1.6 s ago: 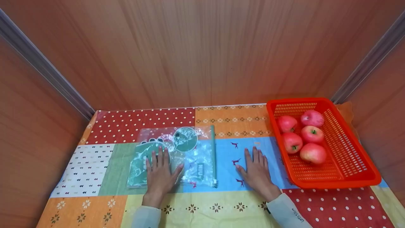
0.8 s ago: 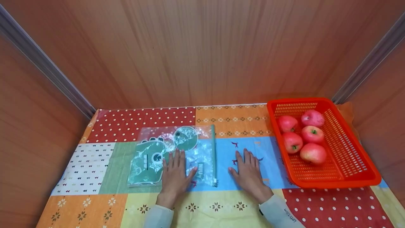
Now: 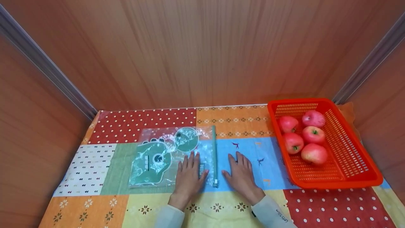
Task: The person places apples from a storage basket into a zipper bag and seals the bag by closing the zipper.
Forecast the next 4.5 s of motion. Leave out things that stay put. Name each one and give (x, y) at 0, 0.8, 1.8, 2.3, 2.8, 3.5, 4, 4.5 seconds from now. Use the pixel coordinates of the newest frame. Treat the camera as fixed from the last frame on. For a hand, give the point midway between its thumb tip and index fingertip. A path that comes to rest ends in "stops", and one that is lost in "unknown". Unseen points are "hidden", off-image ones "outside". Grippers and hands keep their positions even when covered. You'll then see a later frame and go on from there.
left hand: (200, 163) (210, 166) (209, 164) (209, 163) (207, 164) (207, 161) (202, 159) (201, 157)
right hand: (223, 163) (219, 166) (214, 168) (211, 170) (212, 170) (215, 162) (217, 162) (219, 161)

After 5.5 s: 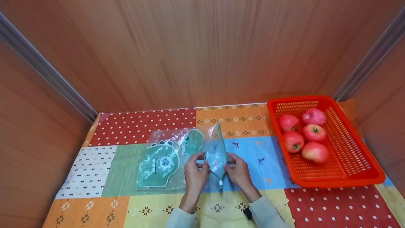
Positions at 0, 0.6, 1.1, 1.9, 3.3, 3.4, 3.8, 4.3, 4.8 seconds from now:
right hand: (222, 159) (232, 156) (243, 153) (270, 146) (296, 142) (297, 141) (296, 141) (290, 143) (288, 140)

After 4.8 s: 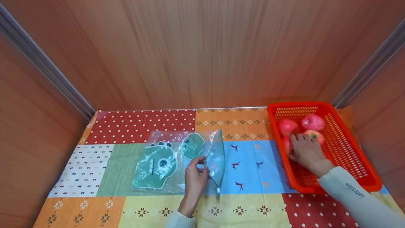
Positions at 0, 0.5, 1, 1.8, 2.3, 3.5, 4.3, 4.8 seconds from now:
red apple: (291, 146) (291, 145) (291, 144) (293, 145) (294, 143) (296, 134) (282, 140) (269, 147)
right hand: (287, 145) (284, 141) (283, 142) (287, 144) (290, 144) (295, 138) (280, 141) (266, 147)

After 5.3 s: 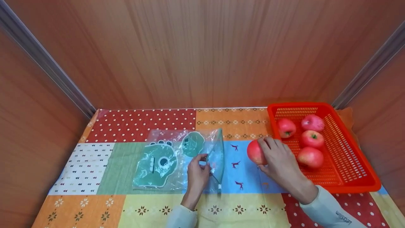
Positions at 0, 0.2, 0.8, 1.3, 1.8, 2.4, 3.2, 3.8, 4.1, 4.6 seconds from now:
red apple: (259, 151) (256, 154) (244, 159) (236, 161) (229, 162) (224, 160) (219, 160) (217, 159) (216, 158) (213, 157)
right hand: (256, 152) (252, 155) (239, 160) (231, 162) (224, 162) (220, 160) (213, 159) (210, 158) stops

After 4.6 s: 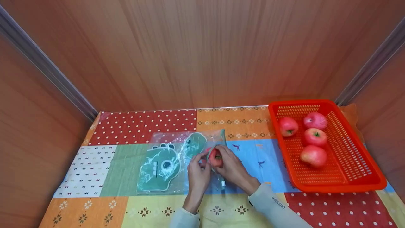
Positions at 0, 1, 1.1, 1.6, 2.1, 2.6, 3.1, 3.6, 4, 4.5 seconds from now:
right hand: (210, 158) (226, 154) (229, 154) (243, 153) (258, 151) (277, 149) (295, 150) (305, 150) (312, 154) (312, 156)

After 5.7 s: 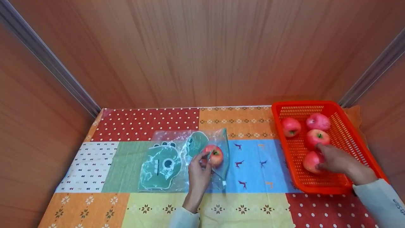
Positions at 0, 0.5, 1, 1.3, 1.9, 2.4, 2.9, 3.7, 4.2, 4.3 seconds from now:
red apple: (315, 162) (315, 165) (316, 164) (317, 160) (315, 153) (310, 148) (304, 143) (284, 144) (270, 150) (268, 150)
right hand: (315, 158) (313, 165) (313, 165) (314, 160) (312, 153) (308, 150) (303, 146) (282, 147) (267, 152) (264, 153)

